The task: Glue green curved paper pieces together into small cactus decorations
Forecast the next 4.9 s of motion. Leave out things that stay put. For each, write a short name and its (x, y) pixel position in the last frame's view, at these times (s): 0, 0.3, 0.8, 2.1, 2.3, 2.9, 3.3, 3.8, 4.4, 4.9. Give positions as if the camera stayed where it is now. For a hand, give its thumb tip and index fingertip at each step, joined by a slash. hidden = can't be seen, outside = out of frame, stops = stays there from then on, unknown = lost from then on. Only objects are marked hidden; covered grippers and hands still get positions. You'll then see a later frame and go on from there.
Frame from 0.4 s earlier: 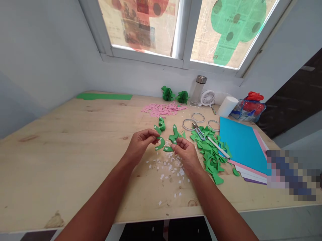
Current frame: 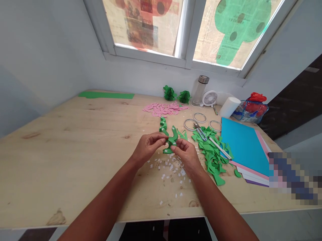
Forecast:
green layered paper cactus piece: (172, 141) (171, 141) (170, 141) (167, 150) (167, 150) (166, 144) (171, 142) stops
left hand: (167, 140)/(169, 142) (171, 141)/(171, 148) (171, 143)/(171, 146) (174, 144)/(172, 145) (173, 144)/(172, 145) (171, 143)/(169, 144) (170, 145)/(172, 146) stops
right hand: (170, 147)/(173, 145) (169, 147)/(172, 147) (171, 145)/(170, 145) (170, 146)/(170, 149) (170, 146)/(170, 149) (177, 143)/(176, 145) (175, 146)/(174, 148) stops

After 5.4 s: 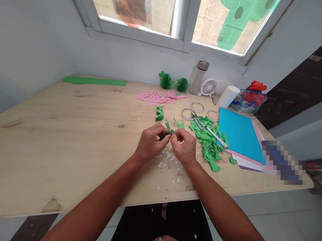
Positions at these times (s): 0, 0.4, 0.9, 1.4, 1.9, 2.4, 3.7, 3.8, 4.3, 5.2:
green layered paper cactus piece: (169, 131) (166, 135) (167, 137) (169, 138) stops
left hand: (169, 136)/(170, 137) (168, 134)/(168, 135) (171, 135)/(169, 134) (172, 136)/(170, 136) (170, 131)/(167, 132) (170, 131)/(167, 131) (172, 131)/(170, 130) stops
right hand: (174, 136)/(173, 140) (177, 134)/(176, 135) (175, 131)/(174, 132) (180, 128)/(180, 130) (172, 134)/(172, 137) stops

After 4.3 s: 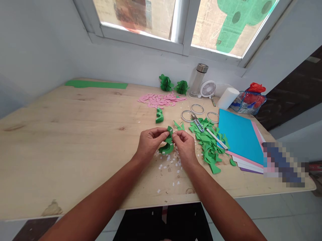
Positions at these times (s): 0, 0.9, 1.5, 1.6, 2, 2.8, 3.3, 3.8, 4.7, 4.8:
green layered paper cactus piece: (168, 141) (167, 142) (165, 143) (165, 143) (166, 143) (171, 146) (175, 143) (169, 131) stops
left hand: (173, 134)/(170, 132) (172, 134)/(170, 133) (169, 133)/(168, 133) (169, 133)/(168, 133) (171, 134)/(169, 135) (177, 139)/(177, 139) (178, 144)/(177, 140) (172, 133)/(168, 131) (172, 138)/(172, 134) (171, 138)/(173, 134)
right hand: (172, 134)/(173, 138) (171, 135)/(171, 138) (170, 137)/(170, 141) (170, 138)/(170, 141) (173, 133)/(172, 134) (176, 131)/(177, 134) (181, 129)/(181, 132) (170, 135)/(170, 130) (170, 139)/(172, 143) (170, 139)/(174, 144)

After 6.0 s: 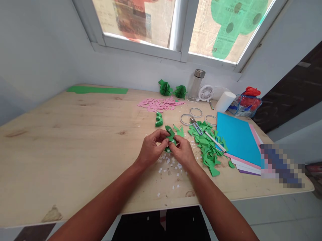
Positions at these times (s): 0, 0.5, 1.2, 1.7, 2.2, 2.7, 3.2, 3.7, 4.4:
green layered paper cactus piece: (170, 137) (169, 134) (170, 135) (170, 135) (169, 134) (168, 136) (166, 137) (165, 141) (170, 135)
left hand: (169, 140)/(170, 139) (170, 138)/(167, 137) (169, 140)/(169, 139) (171, 140)/(170, 138) (172, 139)/(169, 137) (169, 137)/(168, 136) (167, 136)/(166, 135) (161, 133)/(161, 135) (170, 139)/(168, 135)

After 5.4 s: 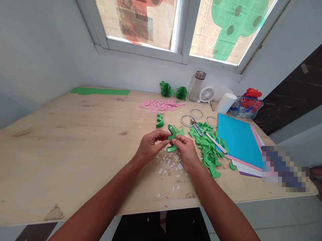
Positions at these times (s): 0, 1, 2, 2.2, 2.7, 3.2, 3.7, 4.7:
green layered paper cactus piece: (172, 137) (169, 140) (165, 145) (165, 145) (167, 138) (167, 135) (166, 135) (167, 139)
left hand: (172, 142)/(172, 138) (169, 141)/(168, 139) (163, 146)/(166, 143) (164, 146)/(166, 143) (166, 142)/(165, 140) (167, 137)/(165, 135) (166, 136)/(164, 134) (168, 139)/(165, 138)
right hand: (171, 140)/(172, 141) (172, 138)/(171, 143) (168, 143)/(168, 146) (170, 145)/(171, 144) (171, 147)/(171, 143) (172, 143)/(171, 138) (174, 143)/(170, 137) (172, 144)/(167, 141)

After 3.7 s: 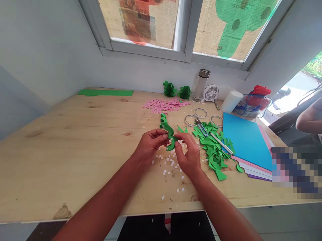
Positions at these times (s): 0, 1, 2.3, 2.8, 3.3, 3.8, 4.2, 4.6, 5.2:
green layered paper cactus piece: (170, 136) (171, 140) stops
left hand: (169, 137)/(167, 134) (171, 139)/(169, 139) (170, 139)/(168, 138) (170, 138)/(167, 138) (171, 138)/(169, 138) (173, 142)/(171, 142) (173, 143)/(171, 144) (173, 143)/(171, 143) (171, 140)/(169, 139)
right hand: (178, 144)/(173, 138) (176, 145)/(170, 141) (172, 147)/(168, 141) (172, 147)/(169, 140) (174, 144)/(170, 141) stops

